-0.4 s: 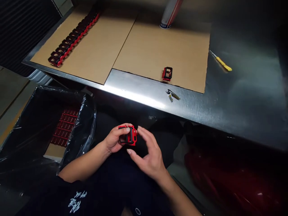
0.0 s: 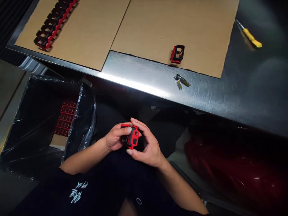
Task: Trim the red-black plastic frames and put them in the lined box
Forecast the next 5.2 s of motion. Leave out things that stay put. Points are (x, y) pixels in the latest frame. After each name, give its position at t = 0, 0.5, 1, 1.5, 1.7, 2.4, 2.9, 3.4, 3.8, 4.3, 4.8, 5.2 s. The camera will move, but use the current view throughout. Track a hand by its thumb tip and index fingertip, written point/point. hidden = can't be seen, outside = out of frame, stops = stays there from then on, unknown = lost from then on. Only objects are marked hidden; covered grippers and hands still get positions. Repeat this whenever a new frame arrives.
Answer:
red-black plastic frame: (133, 137) (134, 132) (135, 134) (134, 134) (133, 133) (136, 137) (137, 131) (134, 133) (133, 135) (132, 135) (134, 136) (135, 136)
red-black plastic frame: (124, 132) (120, 130) (121, 135) (122, 137) (121, 137) (122, 138) (120, 135) (124, 138) (122, 137) (121, 137) (123, 139) (125, 140)
left hand: (132, 129)/(137, 129) (130, 126)/(129, 127) (131, 134)/(132, 130) (134, 142)/(130, 133) (133, 141)/(130, 131) (130, 139)/(135, 130) (129, 137)/(131, 121) (137, 147)/(134, 118) (134, 142)/(132, 119) (134, 144)/(131, 119) (134, 145)/(132, 121) (135, 142)/(127, 122)
right hand: (127, 149)/(132, 122) (133, 140)/(134, 118) (134, 142)/(135, 119) (132, 143)/(134, 120) (137, 141)/(139, 122) (143, 137)/(136, 138) (138, 140)/(135, 139) (134, 141)/(131, 143) (136, 142)/(132, 140) (142, 129)/(138, 133) (142, 129)/(138, 130) (131, 139)/(134, 134)

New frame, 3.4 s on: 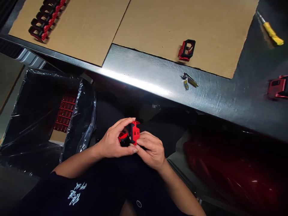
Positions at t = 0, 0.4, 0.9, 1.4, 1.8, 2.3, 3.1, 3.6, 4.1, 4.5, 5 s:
red-black plastic frame: (134, 133) (133, 135) (131, 135) (132, 136) (134, 135) (136, 140) (134, 140) (123, 132) (115, 128) (132, 141) (132, 142)
red-black plastic frame: (123, 137) (121, 137) (120, 137) (121, 138) (124, 139) (124, 142) (124, 141) (114, 134) (117, 138) (119, 142) (120, 142)
metal nail clipper: (189, 80) (189, 80) (189, 80) (189, 80) (189, 80) (189, 80) (189, 80) (189, 80) (194, 84) (140, 153) (140, 151)
left hand: (137, 149)/(135, 119) (134, 143)/(133, 120) (134, 146)/(131, 121) (134, 146)/(133, 123) (135, 144)/(128, 124) (137, 150)/(129, 125) (133, 149)/(137, 124) (125, 149)/(124, 118) (112, 145)/(123, 115) (130, 150)/(135, 124) (131, 152)/(135, 126)
right hand: (134, 142)/(131, 145) (137, 145)/(132, 142) (143, 130)/(138, 134) (143, 131)/(139, 131) (131, 141)/(135, 136) (140, 139)/(136, 134) (138, 137)/(136, 138) (170, 105)/(176, 100) (190, 90)/(197, 84) (144, 155)/(140, 154) (138, 155)/(136, 155)

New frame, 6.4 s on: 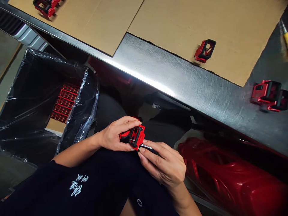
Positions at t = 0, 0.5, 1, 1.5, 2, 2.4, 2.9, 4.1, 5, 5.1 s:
red-black plastic frame: (137, 137) (136, 136) (136, 135) (126, 128) (124, 128) (132, 136) (133, 142) (134, 143) (136, 144) (136, 145)
red-black plastic frame: (125, 136) (124, 134) (123, 134) (117, 129) (115, 130) (122, 136) (123, 141) (124, 142) stops
metal nail clipper: (146, 147) (145, 146) (142, 146) (168, 126) (205, 84) stops
left hand: (135, 149)/(142, 121) (134, 151)/(141, 121) (134, 151)/(140, 120) (127, 146)/(130, 114) (126, 148)/(126, 114) (134, 149)/(132, 124) (134, 147)/(136, 135) (136, 150)/(139, 135) (137, 153)/(143, 134) (137, 152)/(143, 134)
right hand: (142, 151)/(140, 151) (141, 150)/(137, 149) (140, 151)/(138, 151) (165, 132)/(170, 132) (197, 90)/(205, 84) (139, 136)/(136, 129) (136, 138)/(131, 141) (136, 139)/(132, 144) (138, 142)/(132, 143) (138, 142)/(132, 143)

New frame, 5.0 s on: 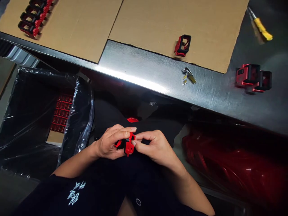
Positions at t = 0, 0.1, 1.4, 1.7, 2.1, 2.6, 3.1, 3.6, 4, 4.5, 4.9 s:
red-black plastic frame: (130, 145) (130, 145) (128, 142) (129, 143) (126, 136) (126, 136) (129, 134) (129, 132) (130, 131) (126, 132) (127, 131)
red-black plastic frame: (118, 144) (119, 144) (116, 142) (118, 142) (117, 138) (117, 137) (119, 135) (120, 133) (120, 132) (115, 133) (116, 138)
left hand: (133, 152)/(133, 133) (133, 152)/(133, 134) (131, 152)/(128, 130) (132, 155)/(129, 130) (129, 157)/(123, 121) (130, 155)/(126, 123) (133, 150)/(128, 121) (134, 146)/(128, 119) (134, 144)/(128, 119) (128, 139)/(125, 123) (127, 134)/(126, 132)
right hand: (133, 142)/(127, 143) (133, 142)/(127, 144) (135, 141)/(126, 141) (130, 139)/(129, 144) (134, 140)/(129, 140) (127, 146)/(129, 144) (130, 144)/(130, 140) (130, 143)/(131, 137) (131, 142)/(132, 136) (127, 144)/(128, 136) (126, 144)/(127, 135)

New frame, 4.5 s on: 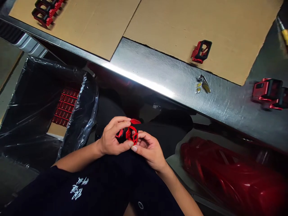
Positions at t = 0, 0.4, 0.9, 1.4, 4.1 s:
red-black plastic frame: (120, 134) (121, 140) (117, 132) (116, 130) (72, 117)
left hand: (133, 142)/(132, 126) (133, 137)/(132, 134) (127, 133)/(129, 123) (128, 135)/(125, 128) (70, 105)/(74, 109)
right hand: (131, 147)/(133, 139) (130, 146)/(132, 137) (131, 145)/(133, 137) (135, 141)/(137, 133) (121, 126)/(124, 123)

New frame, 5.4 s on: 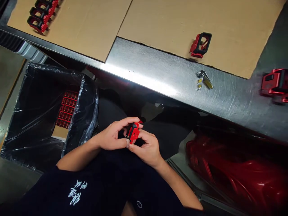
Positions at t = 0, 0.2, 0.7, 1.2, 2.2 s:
red-black plastic frame: (133, 133) (133, 132) (132, 136) (132, 139) (134, 138)
left hand: (131, 142)/(140, 120) (132, 144)/(140, 119) (131, 146)/(139, 123) (135, 150)/(139, 125) (131, 147)/(141, 124)
right hand: (125, 141)/(131, 144) (128, 141)/(131, 144) (139, 143)/(135, 138) (138, 142)/(133, 140) (143, 141)/(135, 149)

